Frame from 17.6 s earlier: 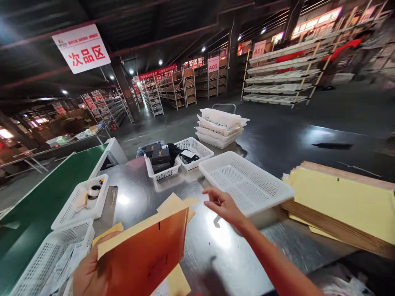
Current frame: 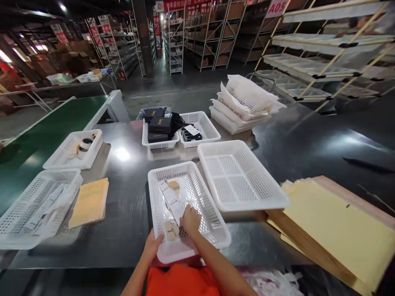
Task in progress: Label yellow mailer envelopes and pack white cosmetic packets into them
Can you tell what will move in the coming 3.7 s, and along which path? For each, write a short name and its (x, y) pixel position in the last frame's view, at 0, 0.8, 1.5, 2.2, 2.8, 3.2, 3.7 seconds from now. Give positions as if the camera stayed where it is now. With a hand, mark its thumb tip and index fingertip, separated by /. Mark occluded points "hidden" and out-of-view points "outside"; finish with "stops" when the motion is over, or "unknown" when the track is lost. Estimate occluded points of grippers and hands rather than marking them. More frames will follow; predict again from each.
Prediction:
white perforated basket with packets: (185, 210) (176, 211) stops
white shipping label strip: (173, 201) (126, 235) (116, 259) outside outside (89, 268) (113, 222)
left hand: (165, 235)/(162, 228) (126, 218)/(132, 213) (132, 234)/(131, 245) (53, 273)/(65, 258) outside (95, 247)/(101, 232) (99, 262)/(96, 256)
right hand: (183, 218)/(185, 210) (146, 249)/(148, 242) (136, 223)/(139, 228) (141, 248)/(143, 254) (55, 282)/(65, 269) (112, 219)/(113, 223) (132, 203)/(127, 188)

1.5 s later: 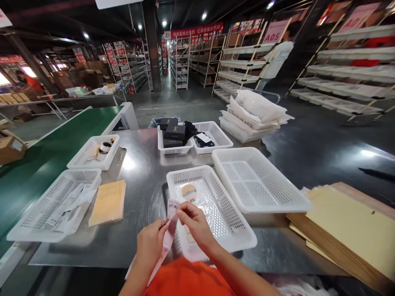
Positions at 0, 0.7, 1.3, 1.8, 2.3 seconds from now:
white shipping label strip: (162, 240) (95, 278) outside (136, 248) (152, 210)
left hand: (166, 225)/(165, 235) (95, 257)/(103, 244) outside/(71, 285) (137, 232)/(135, 222) (128, 256)/(124, 250)
right hand: (177, 209)/(178, 216) (170, 243)/(172, 249) (101, 263)/(104, 254) (150, 207)/(148, 213) (178, 188)/(168, 177)

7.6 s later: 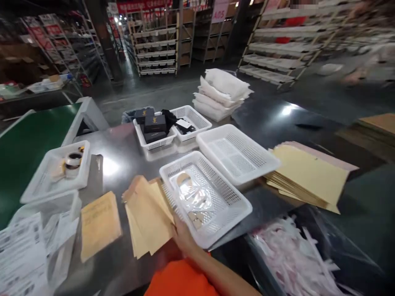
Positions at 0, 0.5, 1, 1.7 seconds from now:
white shipping label strip: hidden hidden (167, 235) outside
plain yellow mailer envelope: (150, 214) (379, 157) (305, 154) hidden
plain yellow mailer envelope: (143, 226) (151, 210) stops
right hand: (172, 224)/(170, 220) (356, 191)/(362, 193) unknown

